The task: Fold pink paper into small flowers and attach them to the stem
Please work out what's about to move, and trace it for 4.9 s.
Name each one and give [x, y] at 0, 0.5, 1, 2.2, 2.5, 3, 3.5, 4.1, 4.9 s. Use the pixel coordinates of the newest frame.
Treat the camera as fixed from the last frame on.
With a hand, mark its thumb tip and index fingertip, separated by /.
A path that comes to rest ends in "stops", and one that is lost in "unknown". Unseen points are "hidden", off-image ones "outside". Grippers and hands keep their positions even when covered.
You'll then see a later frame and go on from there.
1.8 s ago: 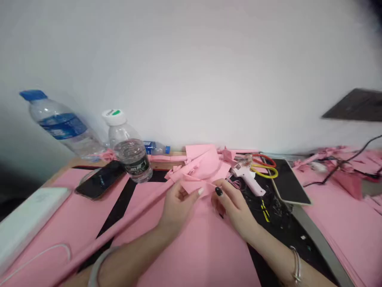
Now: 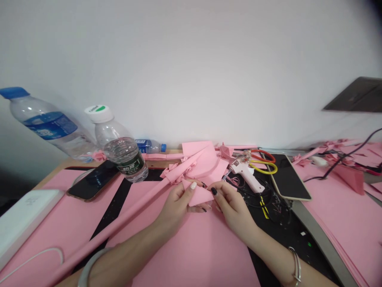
small folded pink paper: [201, 195] [199, 193] [202, 190] [208, 197] [208, 198] [212, 211] [212, 207] [202, 196] [205, 201]
left hand: [198, 182]/[200, 186] [207, 190]/[203, 184] [210, 194]/[209, 191] [206, 189]/[207, 201] [208, 191]/[209, 198] [211, 199]/[210, 197] [214, 203]/[215, 197] [204, 189]/[205, 191] [205, 193]/[206, 195]
right hand: [213, 191]/[208, 193] [214, 191]/[208, 190] [214, 191]/[210, 191] [212, 191]/[211, 194] [214, 191]/[210, 195] [214, 191]/[210, 188] [217, 189]/[215, 187] [214, 193]/[215, 198] [210, 192]/[218, 204]

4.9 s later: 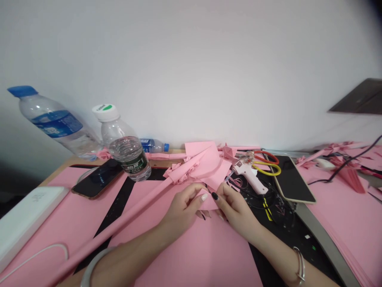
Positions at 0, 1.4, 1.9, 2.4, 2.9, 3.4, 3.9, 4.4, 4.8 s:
small folded pink paper: [208, 201] [207, 209] [207, 215] [207, 212] [208, 204] [210, 197] [210, 193] [206, 198] [206, 199]
left hand: [208, 193]/[209, 195] [214, 212]/[201, 209] [211, 223]/[206, 223] unknown
right hand: [213, 192]/[221, 204] [211, 201]/[217, 209] [211, 208]/[224, 219] [210, 203]/[223, 215] [212, 192]/[222, 208] [219, 190]/[227, 204] [218, 189]/[226, 202] [215, 192]/[218, 206] [209, 202]/[210, 200]

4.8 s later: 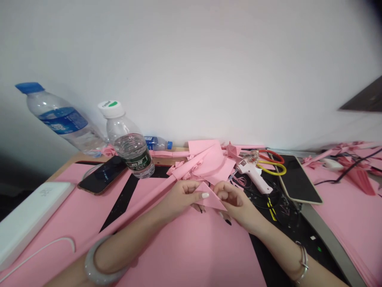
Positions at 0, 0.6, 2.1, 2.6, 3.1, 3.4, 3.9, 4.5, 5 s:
small folded pink paper: [209, 198] [206, 199] [211, 207] [211, 207] [211, 209] [211, 207] [212, 213] [208, 209] [209, 198]
right hand: [213, 201]/[214, 199] [213, 207]/[216, 213] [214, 196]/[226, 206] [215, 196]/[226, 207] [214, 199]/[222, 200] [215, 199]/[216, 197] [215, 200]/[225, 213] [212, 204]/[220, 211] [214, 196]/[225, 215]

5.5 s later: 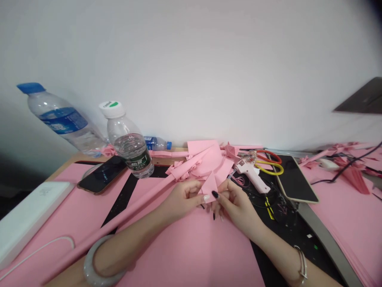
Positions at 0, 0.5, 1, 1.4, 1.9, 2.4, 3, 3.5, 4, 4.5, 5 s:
small folded pink paper: [210, 188] [208, 195] [205, 197] [200, 202] [200, 204] [198, 204] [196, 206] [193, 203] [196, 202] [200, 213] [198, 213]
left hand: [212, 196]/[207, 193] [210, 200]/[203, 207] [203, 204]/[204, 214] [198, 209]/[197, 222] [198, 212]/[195, 225] [200, 213]/[196, 226] [204, 205]/[207, 213] [200, 200]/[205, 207] [204, 212]/[203, 202] [209, 225]/[198, 208] [208, 221]/[201, 204]
right hand: [213, 191]/[219, 196] [218, 191]/[222, 188] [215, 192]/[221, 188] [211, 195]/[215, 194] [213, 196]/[217, 188] [212, 199]/[211, 201] [217, 209]/[202, 202] [212, 209]/[200, 208] [221, 204]/[214, 191] [201, 215]/[207, 226] [207, 207]/[215, 229]

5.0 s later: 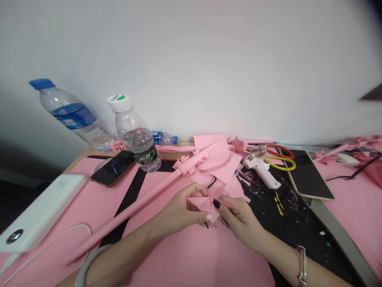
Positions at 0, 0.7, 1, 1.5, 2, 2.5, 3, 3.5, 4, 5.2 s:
small folded pink paper: [206, 207] [209, 210] [210, 210] [209, 207] [212, 209] [202, 200] [204, 203] [203, 205] stops
left hand: [216, 216]/[208, 199] [217, 223]/[218, 237] [219, 224]/[217, 239] [217, 216]/[216, 232] [210, 198]/[213, 199] [210, 201]/[209, 191] [215, 212]/[216, 199] [212, 215]/[218, 197] [211, 215]/[215, 196] [214, 215]/[215, 199]
right hand: [215, 202]/[224, 224] [212, 206]/[224, 225] [214, 204]/[226, 223] [213, 202]/[221, 216] [220, 205]/[213, 213] [213, 208]/[214, 216] [214, 202]/[223, 212] [212, 206]/[218, 213] [215, 199]/[222, 209] [213, 199]/[220, 208]

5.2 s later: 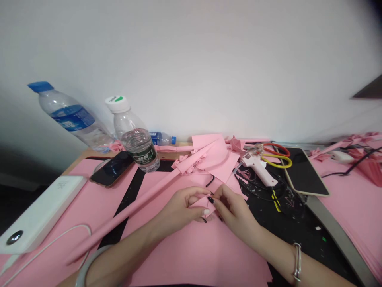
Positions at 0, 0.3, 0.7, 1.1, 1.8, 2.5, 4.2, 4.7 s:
small folded pink paper: [204, 204] [203, 199] [203, 199] [203, 199] [203, 201] [205, 203] hidden [193, 200]
right hand: [211, 197]/[219, 205] [208, 197]/[217, 204] [207, 196]/[218, 204] [210, 198]/[217, 201] [213, 200]/[223, 211] [211, 200]/[223, 214] unknown

